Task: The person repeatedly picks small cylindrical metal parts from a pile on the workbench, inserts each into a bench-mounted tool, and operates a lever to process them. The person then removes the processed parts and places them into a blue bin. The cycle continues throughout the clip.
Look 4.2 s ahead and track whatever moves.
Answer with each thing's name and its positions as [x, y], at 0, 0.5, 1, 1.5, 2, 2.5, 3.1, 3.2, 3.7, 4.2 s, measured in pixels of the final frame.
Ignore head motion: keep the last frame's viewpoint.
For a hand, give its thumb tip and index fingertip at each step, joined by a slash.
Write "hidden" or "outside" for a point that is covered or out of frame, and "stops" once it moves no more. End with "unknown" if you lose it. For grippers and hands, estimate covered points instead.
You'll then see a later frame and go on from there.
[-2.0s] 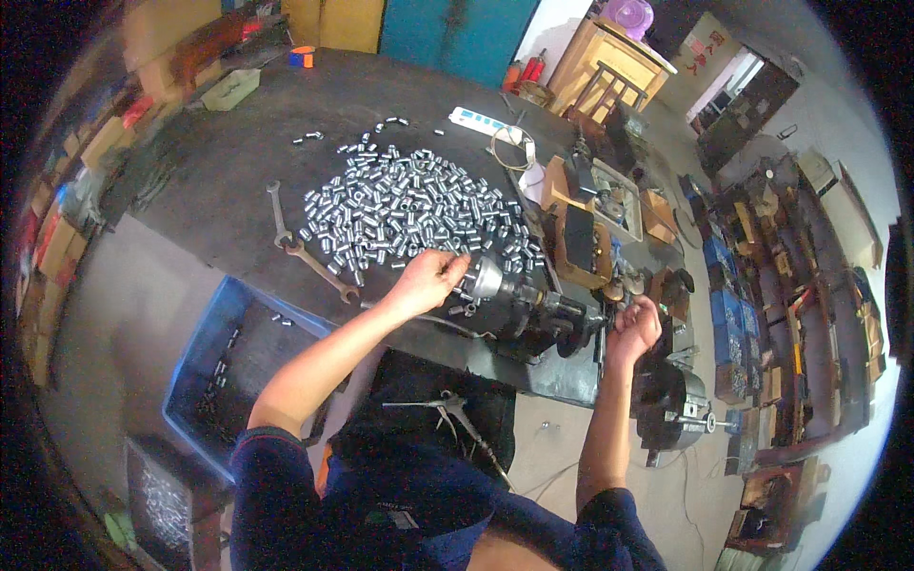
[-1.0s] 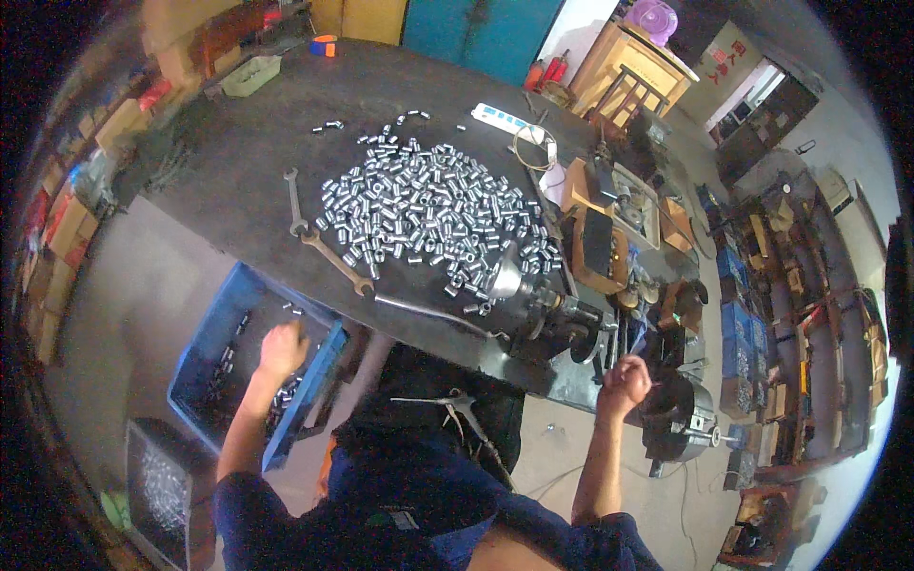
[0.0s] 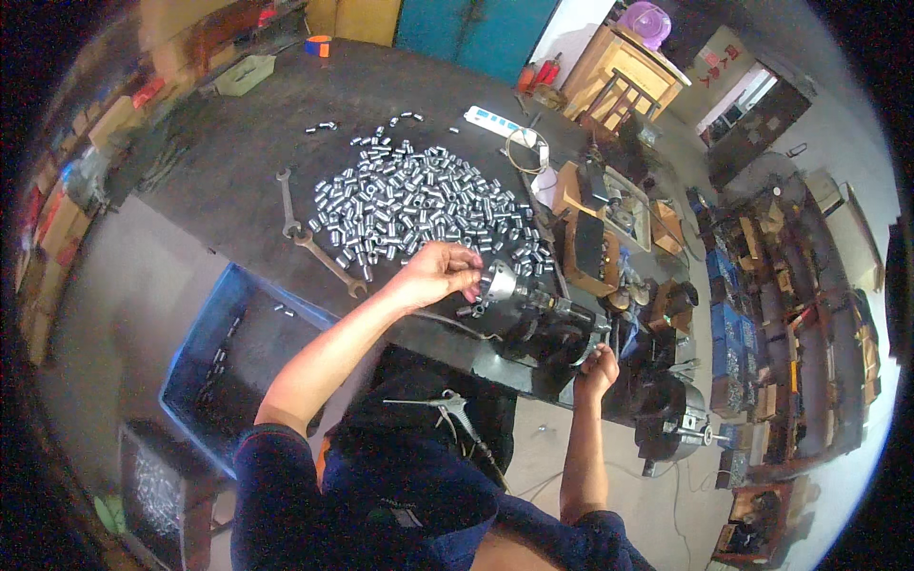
metal crank handle: [596, 343] [609, 348] [597, 330] [596, 349] [614, 344] [603, 324] [596, 337] stops
small cylindrical metal part: [478, 274] [485, 271] [483, 275] [480, 273] [476, 273] [424, 276] hidden hidden hidden hidden
small cylindrical metal part: hidden hidden hidden hidden hidden hidden hidden hidden [465, 298] [476, 269]
left hand: [478, 275]/[483, 271] [482, 272]/[484, 273] [489, 266]/[474, 277] [487, 265]/[470, 282] [480, 260]/[459, 280] [414, 265]/[404, 288] [294, 334]/[288, 327] [351, 307]/[350, 300] [462, 311]/[459, 301] [469, 270]/[476, 264]
right hand: [607, 346]/[599, 345] [643, 344]/[631, 345] [606, 321]/[599, 320] [612, 353]/[605, 352] [651, 327]/[642, 325] [629, 299]/[622, 297] [606, 334]/[598, 336] [605, 331]/[599, 330] [600, 349]/[596, 346] [605, 347]/[597, 345]

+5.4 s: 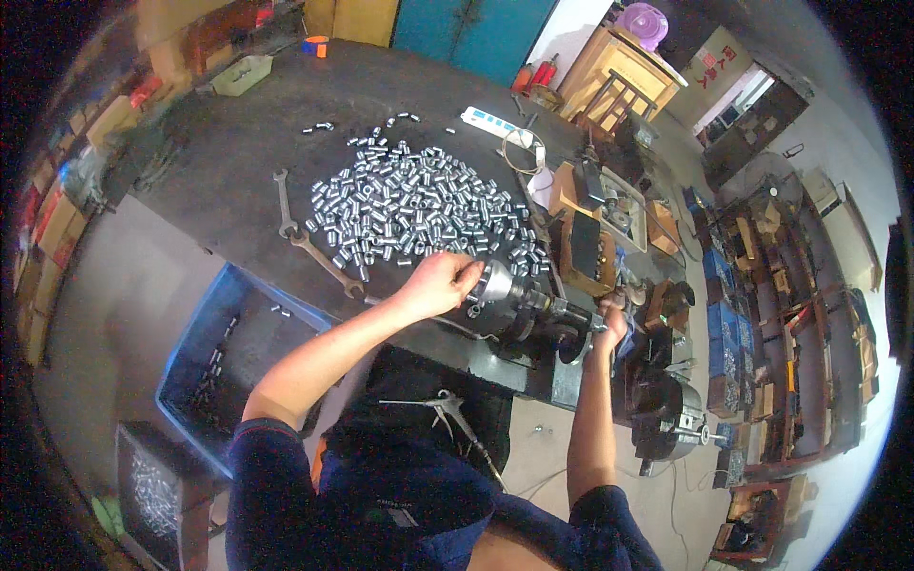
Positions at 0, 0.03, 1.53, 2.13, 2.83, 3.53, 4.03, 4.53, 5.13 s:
metal crank handle: [597, 320] [597, 326] [600, 347] [606, 341] [589, 332] [589, 339] [592, 340] [595, 342] [604, 344]
small cylindrical metal part: [480, 274] [480, 274] [469, 272] [297, 331] hidden hidden hidden hidden hidden
small cylindrical metal part: hidden hidden hidden hidden hidden [434, 290] [477, 274] stops
left hand: [479, 269]/[468, 284] [479, 269]/[468, 283] [469, 262]/[455, 285] [293, 323]/[289, 339] [440, 274]/[434, 265] [435, 299]/[433, 288] [472, 273]/[478, 269] [474, 270]/[475, 280] [476, 270]/[474, 277]
right hand: [614, 300]/[606, 301] [609, 308]/[601, 307] [639, 348]/[629, 345] [645, 327]/[637, 323] [598, 336]/[592, 333] [599, 347]/[591, 344] [600, 350]/[593, 347] [605, 354]/[598, 351] [640, 334]/[627, 334]

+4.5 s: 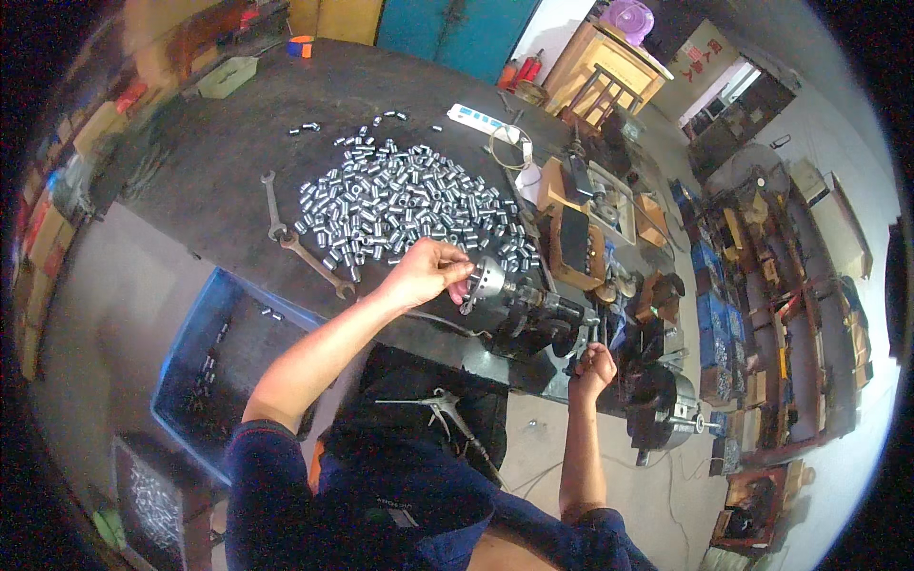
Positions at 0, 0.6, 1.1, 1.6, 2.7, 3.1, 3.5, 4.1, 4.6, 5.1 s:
small cylindrical metal part: [473, 270] [475, 269] [474, 271] [470, 270] [331, 294] hidden hidden hidden hidden hidden
left hand: [470, 267]/[471, 277] [472, 267]/[470, 274] [476, 259]/[455, 280] [475, 260]/[453, 282] [327, 283]/[316, 301] [257, 355]/[251, 365] [390, 299]/[384, 292] [450, 272]/[454, 264] [467, 269]/[473, 267] [466, 264]/[469, 277]
right hand: [600, 349]/[593, 346] [635, 329]/[622, 329] [592, 326]/[584, 327] [595, 339]/[586, 341] [639, 312]/[632, 310] [595, 335]/[588, 334] [595, 333]/[589, 331] [593, 343]/[587, 339] [602, 354]/[594, 350] [615, 350]/[605, 348]

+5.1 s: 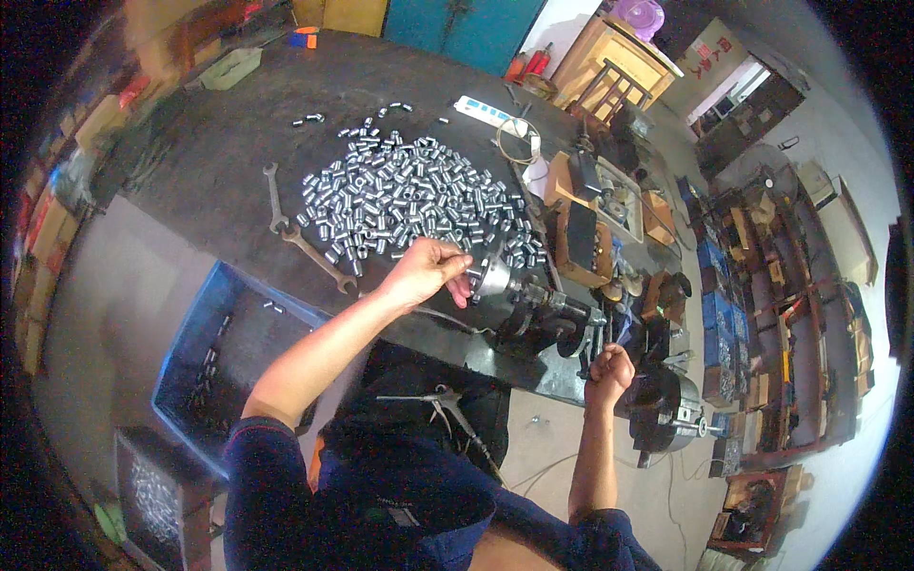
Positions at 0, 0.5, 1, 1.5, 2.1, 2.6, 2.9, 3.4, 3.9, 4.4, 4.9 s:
metal crank handle: [596, 343] [606, 340] [608, 337] [608, 335] [612, 317] [594, 311] [589, 334] [614, 325] [589, 328] [601, 342] [590, 324]
small cylindrical metal part: [471, 268] [474, 269] [474, 270] [472, 271] [471, 270] [472, 273] [472, 271] [476, 269] [477, 269] [467, 268] [280, 328]
left hand: [469, 261]/[472, 274] [471, 264]/[475, 264] [471, 264]/[472, 271] [467, 264]/[470, 271] [467, 270]/[468, 264] [474, 263]/[464, 281] [474, 263]/[463, 281] [477, 261]/[465, 273] [475, 260]/[463, 273] [463, 255]/[454, 273] [280, 318]/[279, 332]
right hand: [620, 350]/[609, 348] [642, 324]/[630, 324] [645, 316]/[634, 315] [635, 326]/[625, 325] [636, 292]/[629, 292] [613, 289]/[604, 288] [601, 339]/[592, 341] [644, 308]/[638, 304] [599, 322]/[591, 321] [644, 341]/[631, 337] [598, 325]/[591, 322]

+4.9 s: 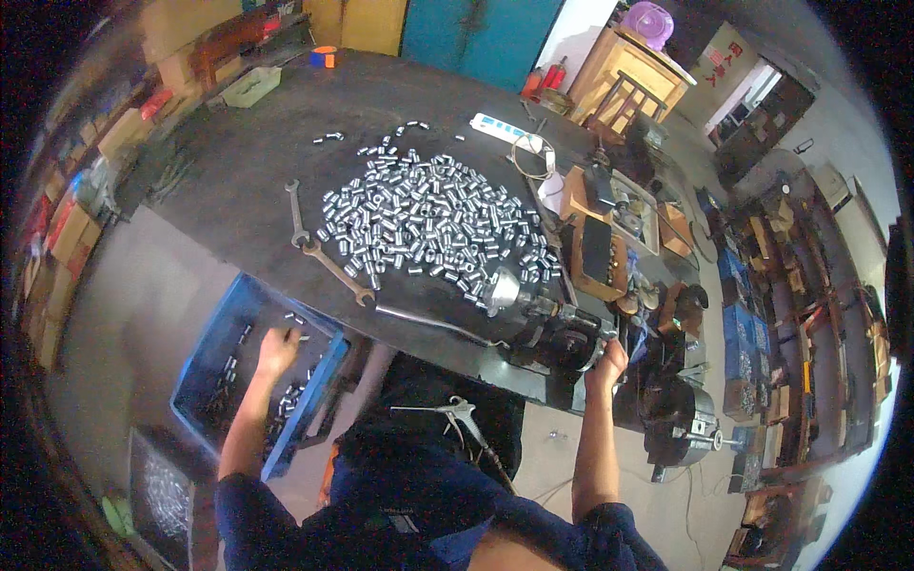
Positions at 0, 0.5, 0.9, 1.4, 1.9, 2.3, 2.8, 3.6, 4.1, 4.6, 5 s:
metal crank handle: [606, 338] [605, 347] [603, 345] [607, 344] [607, 349] [609, 351] [618, 320] [605, 341] [613, 358] [620, 338] [602, 354]
small cylindrical metal part: hidden hidden [421, 265] [490, 280] [490, 283] [493, 282] [491, 284] [494, 283] [486, 283] [367, 303] hidden
left hand: [302, 327]/[300, 340] [386, 286]/[385, 279] [422, 281]/[418, 272] [488, 279]/[493, 275] [490, 278]/[488, 285] [491, 278]/[493, 281] [493, 275]/[478, 291] [494, 274]/[477, 286] [486, 273]/[468, 296] [362, 295]/[355, 317] [297, 349]/[291, 347]
right hand: [614, 339]/[607, 337] [613, 343]/[608, 346] [609, 349]/[603, 346] [613, 350]/[608, 356] [618, 355]/[610, 357] [622, 359]/[612, 361] [643, 300]/[634, 299] [613, 330]/[605, 330] [646, 361]/[634, 362] [652, 315]/[647, 312] [617, 358]/[608, 358]

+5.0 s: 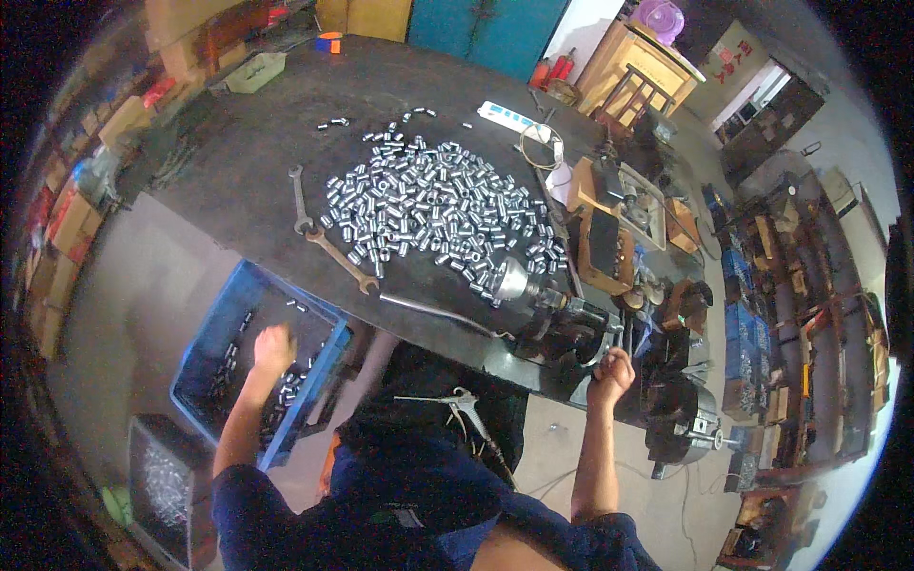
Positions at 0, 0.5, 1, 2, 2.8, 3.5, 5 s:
metal crank handle: [607, 347] [607, 340] [608, 343] [616, 351] [614, 352] [624, 318] [612, 333]
small cylindrical metal part: hidden [450, 253] [491, 272] [497, 272] [499, 272] [497, 268] hidden
left hand: [297, 337]/[291, 335] [439, 269]/[442, 257] [487, 269]/[492, 267] [493, 271]/[498, 266] [500, 264]/[481, 278] [496, 260]/[475, 277] [448, 272]/[449, 265]
right hand: [622, 352]/[613, 351] [619, 346]/[611, 345] [619, 352]/[613, 350] [648, 353]/[635, 354] [645, 356]/[631, 357] [657, 300]/[650, 296] [618, 334]/[611, 333]

